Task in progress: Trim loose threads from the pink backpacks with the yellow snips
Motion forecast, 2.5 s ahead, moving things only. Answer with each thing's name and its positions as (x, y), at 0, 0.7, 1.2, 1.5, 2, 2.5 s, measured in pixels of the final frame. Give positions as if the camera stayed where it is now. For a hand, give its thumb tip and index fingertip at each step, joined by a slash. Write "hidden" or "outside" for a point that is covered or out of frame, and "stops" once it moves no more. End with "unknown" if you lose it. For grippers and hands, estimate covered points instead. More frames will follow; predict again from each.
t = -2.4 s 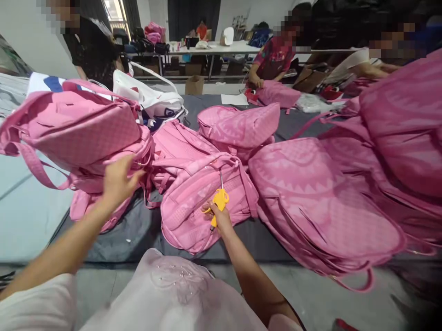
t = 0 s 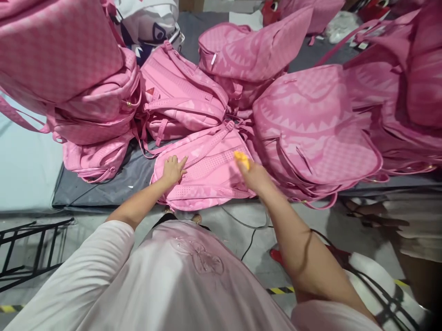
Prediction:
yellow snips: (242, 160) (274, 209) (229, 217) (202, 218) (192, 215) (207, 207)
pink backpack: (204, 167) (207, 169) (211, 164) (214, 164) (220, 163) (226, 160)
left hand: (186, 171)/(186, 156) (195, 167)/(194, 174) (190, 170)/(190, 162) unknown
right hand: (229, 165)/(231, 171) (273, 211)/(273, 219) (230, 216)/(228, 225) (204, 216)/(201, 223) (188, 217)/(194, 219) (200, 212)/(204, 214)

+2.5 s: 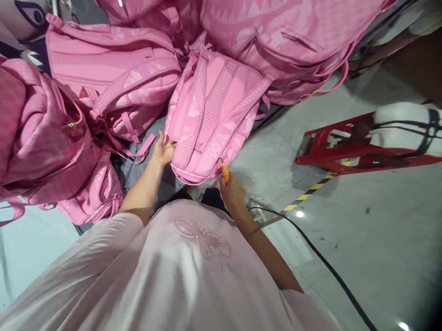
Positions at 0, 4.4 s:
pink backpack: (213, 115) (200, 122)
left hand: (159, 130)/(179, 134) (190, 101)/(185, 111)

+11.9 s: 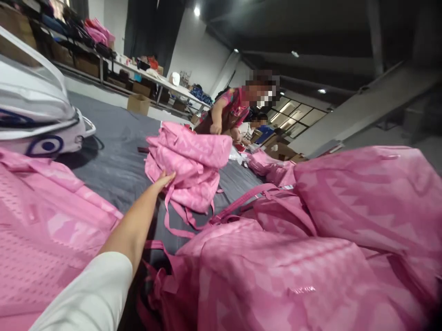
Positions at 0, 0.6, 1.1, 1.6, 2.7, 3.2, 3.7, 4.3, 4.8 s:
pink backpack: (45, 230) (45, 230) (39, 213) outside hidden outside outside outside outside
stack of pink backpacks: (188, 167) (244, 152) stops
left hand: (178, 172)/(169, 172) (158, 232)/(157, 209) outside/(90, 313) unknown

